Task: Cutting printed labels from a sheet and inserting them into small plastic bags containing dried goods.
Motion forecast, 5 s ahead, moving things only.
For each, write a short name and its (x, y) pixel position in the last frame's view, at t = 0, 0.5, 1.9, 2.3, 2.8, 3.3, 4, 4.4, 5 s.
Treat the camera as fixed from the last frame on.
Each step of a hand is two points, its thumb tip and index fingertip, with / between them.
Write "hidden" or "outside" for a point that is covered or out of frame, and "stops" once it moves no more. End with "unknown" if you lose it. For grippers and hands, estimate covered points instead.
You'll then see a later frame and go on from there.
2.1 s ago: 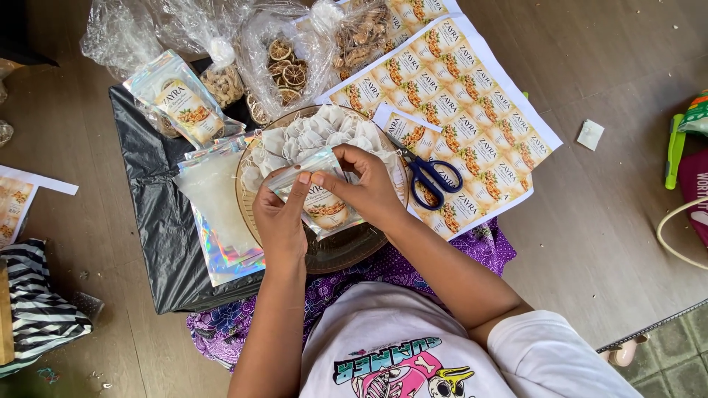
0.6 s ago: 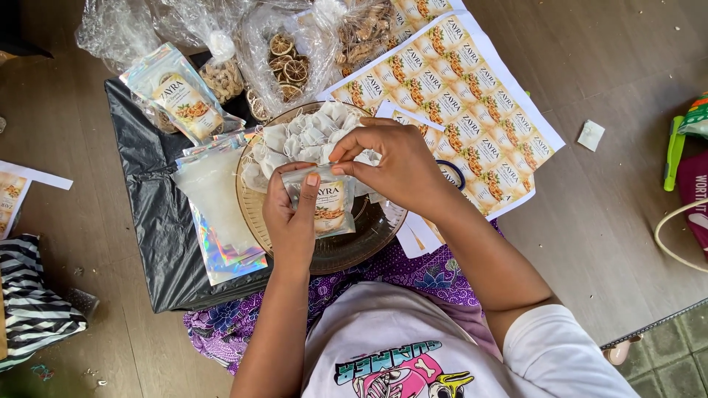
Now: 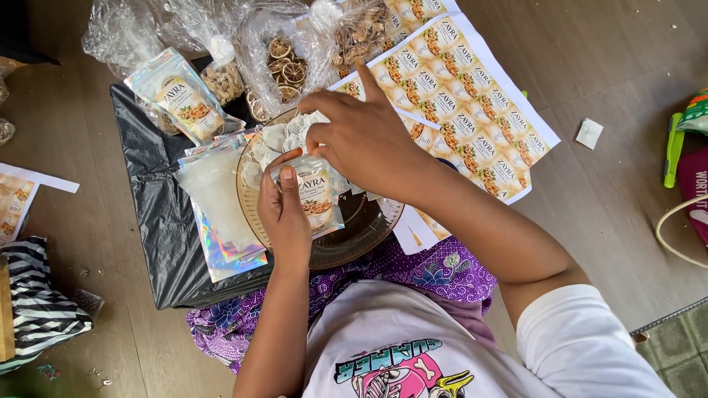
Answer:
left hand: (289, 169)/(300, 154) (277, 173)/(289, 155) (290, 173)/(297, 173) (290, 174)/(294, 169) (299, 174)/(294, 168) (297, 178)/(300, 166) (289, 177)/(298, 163) (300, 172)/(295, 173) (292, 169)/(293, 166)
right hand: (315, 150)/(321, 151) (312, 162)/(321, 155) (324, 165)/(330, 165) (322, 170)/(332, 168) (323, 173)/(329, 171) (316, 184)/(314, 169) (322, 170)/(326, 167) (323, 173)/(329, 167) (314, 171)/(319, 121)

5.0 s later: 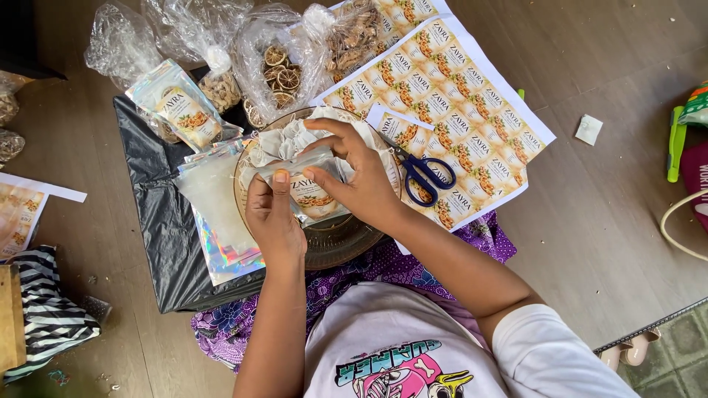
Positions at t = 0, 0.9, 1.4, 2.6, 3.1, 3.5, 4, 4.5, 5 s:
holographic zip pouch with ZAYRA label: (311, 189) (315, 195) (317, 200) (312, 196) (316, 199) (314, 192) (318, 195) (319, 189) (286, 156)
left hand: (286, 172)/(287, 169) (302, 178)/(298, 178) (304, 179)/(300, 178) (297, 177)/(295, 170) (286, 180)/(295, 171) (268, 174)/(268, 151) (301, 177)/(304, 182) (288, 168)/(301, 180) (297, 177)/(290, 161)
right hand: (306, 173)/(309, 124) (305, 178)/(314, 137) (318, 170)/(327, 176) (318, 162)/(317, 165) (328, 151)/(322, 172) (321, 164)/(314, 160) (317, 171)/(321, 174) (335, 149)/(325, 168) (322, 163)/(322, 156)

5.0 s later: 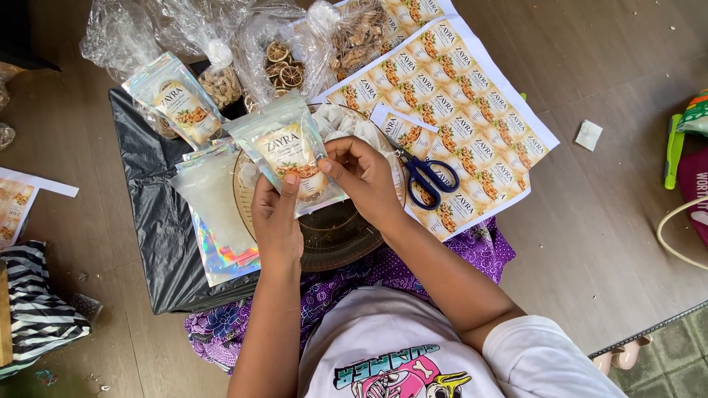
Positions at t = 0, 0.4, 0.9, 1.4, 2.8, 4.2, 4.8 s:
holographic zip pouch with ZAYRA label: (285, 155) (290, 153) (303, 143) (303, 125) (307, 165) (276, 155) (274, 155)
left hand: (297, 176)/(289, 159) (269, 175)/(279, 159) (286, 179)/(286, 177) (280, 176)/(280, 172) (275, 172)/(279, 169) (272, 172)/(270, 159) (266, 174)/(265, 161)
right hand: (323, 162)/(322, 155) (329, 155)/(326, 151) (342, 145)/(335, 142) (349, 140)/(341, 129) (328, 156)/(323, 149) (319, 166)/(320, 152) (320, 162)/(317, 158)

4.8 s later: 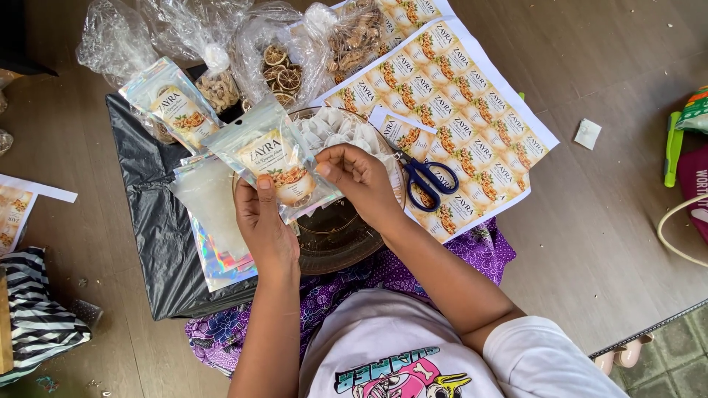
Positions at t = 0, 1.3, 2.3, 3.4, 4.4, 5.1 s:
holographic zip pouch with ZAYRA label: (272, 159) (285, 142) (312, 205) (315, 200) (288, 166) (288, 169)
left hand: (264, 178)/(263, 165) (278, 180)/(279, 174) (291, 176)/(299, 184) (276, 174)/(295, 175) (274, 177)/(273, 163) (257, 177)/(265, 185)
right hand: (318, 166)/(315, 162) (327, 162)/(329, 164) (322, 162)/(318, 157) (330, 161)/(322, 178) (326, 163)/(323, 156) (325, 162)/(323, 158)

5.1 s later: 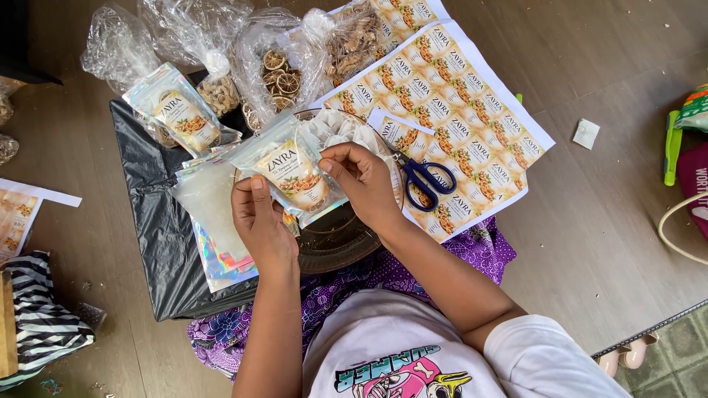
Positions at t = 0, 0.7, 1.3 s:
holographic zip pouch with ZAYRA label: (287, 169) (300, 131) (288, 140)
left hand: (255, 177)/(264, 185) (284, 178)/(284, 177) (282, 183)/(281, 173)
right hand: (323, 162)/(321, 158) (345, 144)/(336, 136) (336, 155)/(329, 150)

